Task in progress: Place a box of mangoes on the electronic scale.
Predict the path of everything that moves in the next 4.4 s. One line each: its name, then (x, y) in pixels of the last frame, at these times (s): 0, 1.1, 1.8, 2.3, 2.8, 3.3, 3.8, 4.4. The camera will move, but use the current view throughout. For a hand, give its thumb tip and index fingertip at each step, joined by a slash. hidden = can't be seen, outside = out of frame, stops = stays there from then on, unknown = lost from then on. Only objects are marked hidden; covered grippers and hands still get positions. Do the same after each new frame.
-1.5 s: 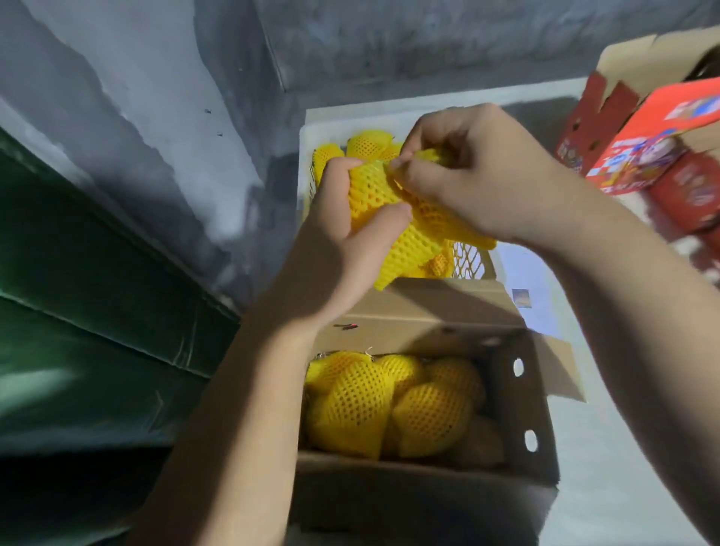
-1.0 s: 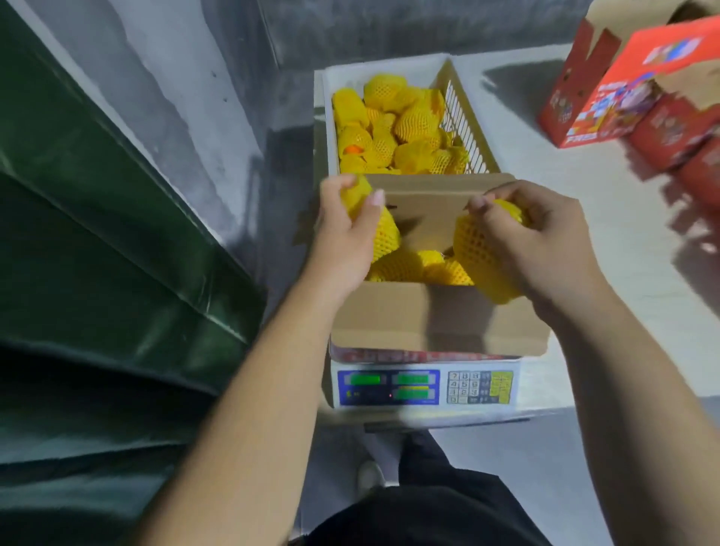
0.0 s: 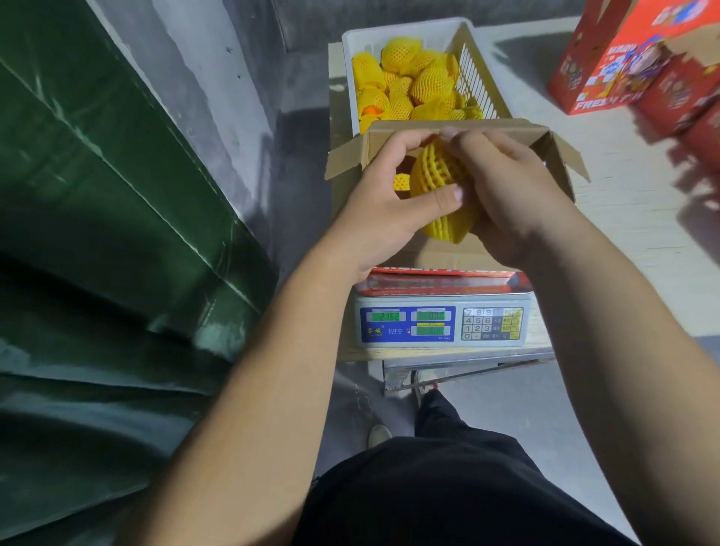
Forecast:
mango in yellow foam net: hidden hidden hidden hidden hidden (461, 90) (457, 99) (496, 17)
left hand: (456, 186)/(440, 137) (434, 125)/(430, 111) (407, 176)/(419, 174) (419, 180)/(429, 178) (438, 94)/(443, 98) (432, 135)/(413, 144) (400, 166)/(378, 149) (488, 20)/(457, 4)
right hand: (442, 135)/(433, 139) (470, 90)/(478, 77) (435, 185)/(409, 165) (442, 187)/(418, 166) (479, 106)/(465, 95) (458, 127)/(452, 102) (450, 145)/(449, 121) outside/(477, 31)

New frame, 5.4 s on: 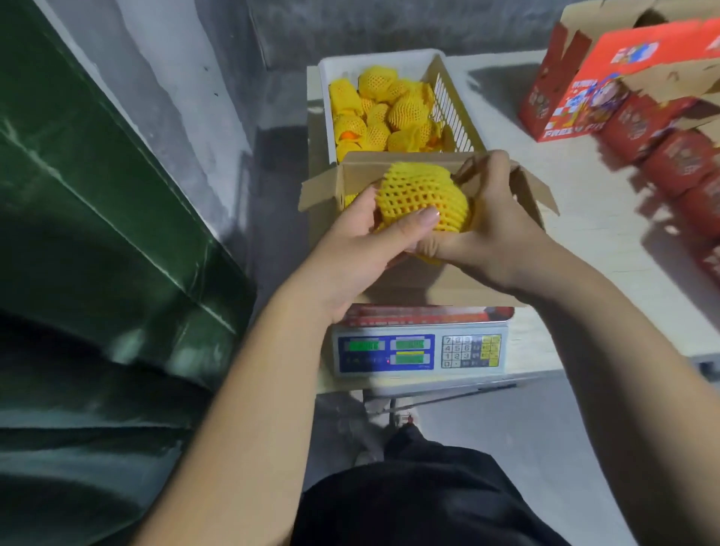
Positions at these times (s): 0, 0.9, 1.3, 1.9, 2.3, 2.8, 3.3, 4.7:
mango in yellow foam net: (422, 203) (386, 218) (388, 233) (392, 245) (465, 158) hidden hidden hidden
left hand: (431, 216)/(416, 194) (387, 221)/(349, 194) (380, 226)/(364, 226) (369, 214)/(366, 231) (396, 162)/(389, 158) (394, 211)/(404, 205) (400, 175)/(409, 178) (375, 142)/(349, 113)
right hand: (408, 236)/(457, 185) (424, 211)/(427, 221) (422, 218)/(425, 218) (406, 220)/(383, 222) (431, 150)/(461, 142) (404, 228)/(402, 190) (425, 191)/(400, 167) (422, 134)/(403, 102)

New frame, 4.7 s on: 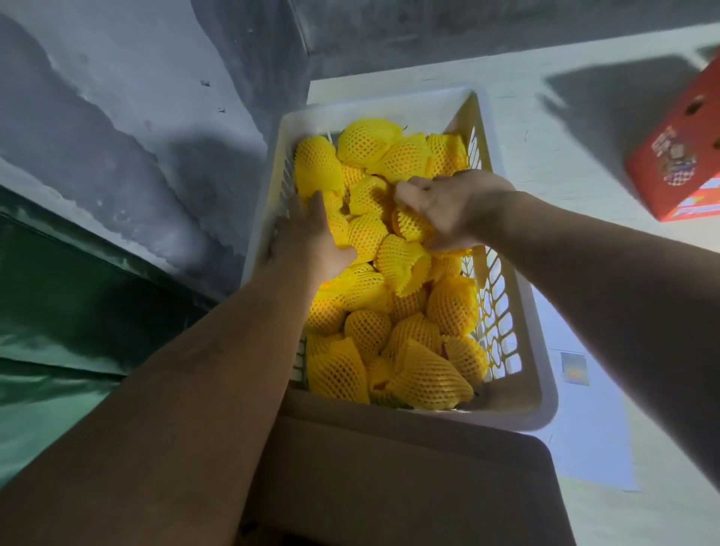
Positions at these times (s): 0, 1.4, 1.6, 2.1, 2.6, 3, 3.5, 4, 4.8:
mango in yellow foam net: (328, 223) (202, 530) outside stops
mango in yellow foam net: (419, 214) outside outside outside outside outside outside outside outside

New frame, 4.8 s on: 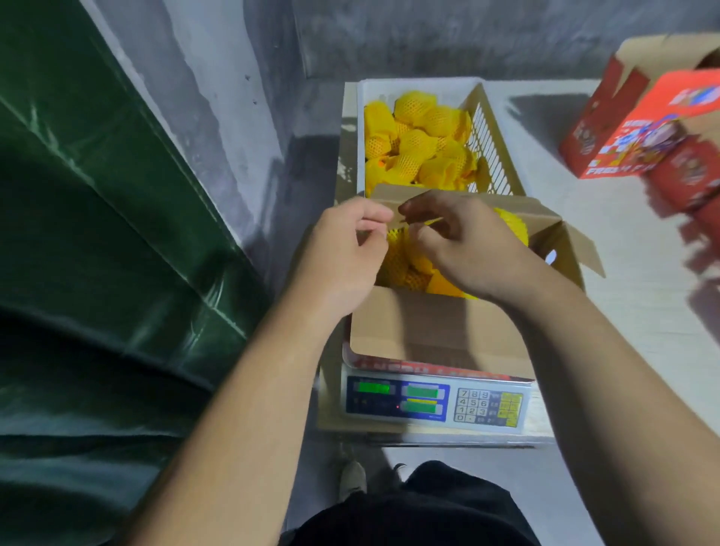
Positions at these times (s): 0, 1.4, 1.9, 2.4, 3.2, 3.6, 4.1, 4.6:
mango in yellow foam net: hidden (410, 170) (419, 160) (645, 337) stops
mango in yellow foam net: hidden (436, 180) (478, 148) (454, 207) (411, 290) (399, 252) (383, 244) (372, 246)
left hand: (380, 228)/(396, 213) (413, 181)/(402, 148) (442, 187)/(415, 134) (424, 253)/(429, 209) (420, 320)/(406, 246) (401, 312)/(370, 208) (368, 267)/(373, 234) (355, 262)/(371, 263)
right hand: (419, 225)/(403, 210) (434, 199)/(433, 164) (461, 173)/(448, 132) (417, 227)/(439, 184) (427, 235)/(416, 242) (378, 265)/(385, 236) (361, 279)/(383, 209) (359, 280)/(352, 206)

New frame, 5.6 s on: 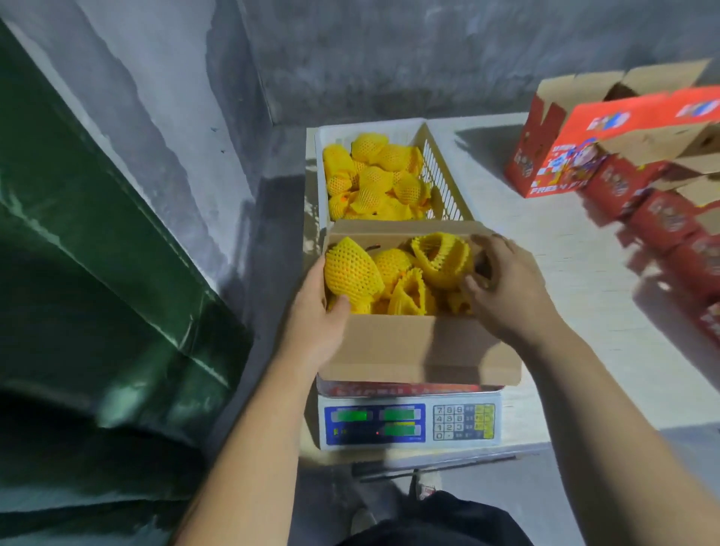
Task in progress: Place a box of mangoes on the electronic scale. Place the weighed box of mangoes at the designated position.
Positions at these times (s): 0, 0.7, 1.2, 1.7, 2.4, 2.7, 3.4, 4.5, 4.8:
cardboard fruit box: (414, 304) (420, 305) (633, 298) outside outside outside outside (690, 339) (690, 339)
cardboard fruit box with red cord handles: (698, 253) (698, 253) (698, 253) (698, 253) (698, 253) (698, 253) (698, 253) outside outside
left hand: (348, 293)/(336, 248) (337, 277)/(354, 288) (541, 228)/(551, 239) (704, 270)/(712, 272) (698, 276)/(680, 261) (679, 303)/(649, 276) (664, 307)/(638, 287) outside/(701, 248) outside/(705, 251)
right hand: (467, 279)/(467, 249) (522, 275)/(490, 260) outside outside outside outside outside outside outside

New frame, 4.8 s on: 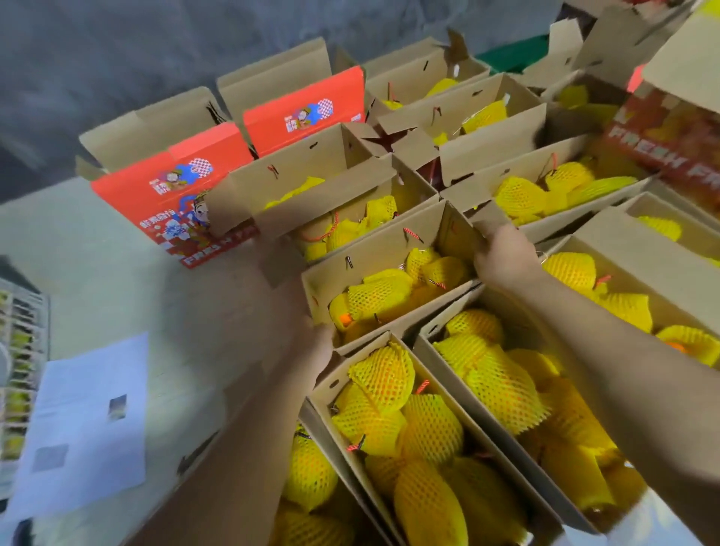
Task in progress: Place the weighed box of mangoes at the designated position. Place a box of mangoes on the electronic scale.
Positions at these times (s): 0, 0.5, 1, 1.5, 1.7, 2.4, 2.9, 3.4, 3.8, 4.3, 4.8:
cardboard fruit box with red cord handles: (394, 276) (361, 247) outside hidden outside outside outside stops
left hand: (324, 329)/(318, 328) (260, 330)/(262, 277) outside unknown
right hand: (481, 249)/(469, 235) (502, 166)/(486, 127) outside outside outside outside outside outside outside outside outside

